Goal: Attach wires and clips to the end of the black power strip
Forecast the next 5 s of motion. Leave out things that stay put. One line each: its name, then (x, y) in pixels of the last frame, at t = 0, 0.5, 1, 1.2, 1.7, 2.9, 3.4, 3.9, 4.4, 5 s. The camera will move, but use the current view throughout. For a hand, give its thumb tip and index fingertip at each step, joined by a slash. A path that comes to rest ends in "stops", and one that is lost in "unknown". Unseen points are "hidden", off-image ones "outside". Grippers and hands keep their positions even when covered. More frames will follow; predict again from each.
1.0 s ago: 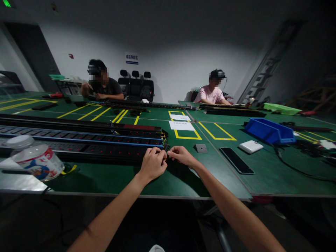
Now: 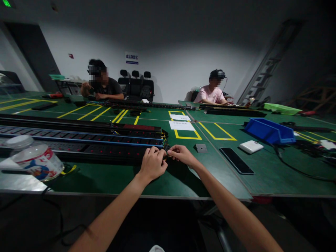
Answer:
left hand: (164, 161)/(166, 157) (164, 161)/(166, 158) (166, 163)/(166, 157) (170, 160)/(167, 155) (168, 156)/(166, 155) (162, 137)/(159, 137) (161, 135)/(163, 136) (161, 135)/(162, 137) stops
right hand: (167, 151)/(170, 153) (169, 149)/(171, 154) (172, 144)/(176, 150) (175, 141)/(177, 148) (193, 130)/(193, 137) (193, 146)/(200, 145) (188, 146)/(192, 142) (165, 135)/(165, 136) (166, 137)/(166, 140) (165, 137)/(163, 139)

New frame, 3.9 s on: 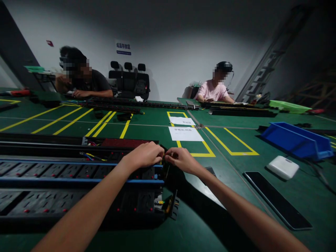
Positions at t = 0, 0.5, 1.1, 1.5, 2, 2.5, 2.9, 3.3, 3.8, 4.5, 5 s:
yellow-green wire: (164, 154) (164, 155) (164, 156) (163, 155) (158, 150) (161, 154) stops
left hand: (160, 158)/(162, 160) (161, 160)/(161, 160) (162, 161)/(159, 161) (161, 158)/(161, 161) (153, 153)/(154, 155) (157, 158)/(158, 160) stops

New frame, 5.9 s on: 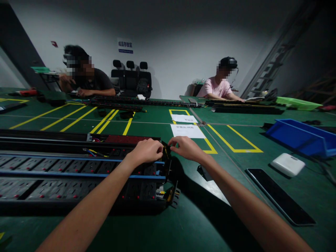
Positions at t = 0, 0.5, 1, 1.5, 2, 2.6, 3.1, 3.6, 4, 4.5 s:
right hand: (173, 148)/(168, 146) (170, 155)/(163, 149) (169, 152)/(162, 150) (168, 154)/(163, 150) (167, 153)/(163, 148) (170, 152)/(161, 150) (169, 151)/(162, 143) (166, 147)/(166, 139) (165, 147)/(168, 146) (166, 147)/(168, 146)

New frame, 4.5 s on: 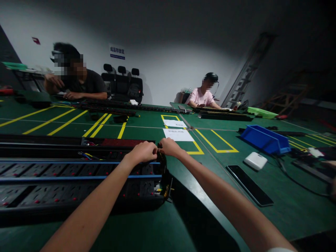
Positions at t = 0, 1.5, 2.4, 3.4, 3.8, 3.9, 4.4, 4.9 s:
right hand: (160, 150)/(162, 148) (159, 146)/(160, 146) (164, 154)/(158, 152) (163, 151)/(158, 151) (159, 151)/(158, 151) (158, 150)/(157, 150) (160, 151)/(156, 150) (162, 142)/(161, 140)

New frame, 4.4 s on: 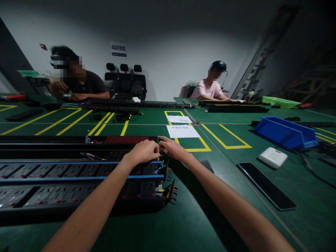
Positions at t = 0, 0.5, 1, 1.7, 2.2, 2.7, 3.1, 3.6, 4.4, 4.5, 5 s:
right hand: (162, 149)/(158, 148) (164, 140)/(163, 138) (161, 144)/(164, 146) (162, 144)/(163, 146) (162, 146)/(163, 146) (170, 139)/(173, 140) (199, 164)/(197, 159) (195, 158)/(192, 149) (169, 152)/(166, 150) (168, 152)/(166, 150) (165, 154)/(169, 157)

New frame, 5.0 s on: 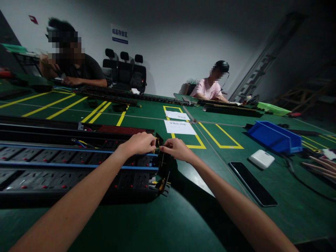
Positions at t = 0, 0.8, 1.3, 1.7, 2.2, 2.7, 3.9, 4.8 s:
right hand: (161, 147)/(164, 151) (159, 145)/(162, 152) (158, 145)/(161, 152) (157, 145)/(160, 153) (158, 145)/(158, 150) (167, 160)/(162, 159) (172, 153)/(163, 156) (162, 160)/(161, 162)

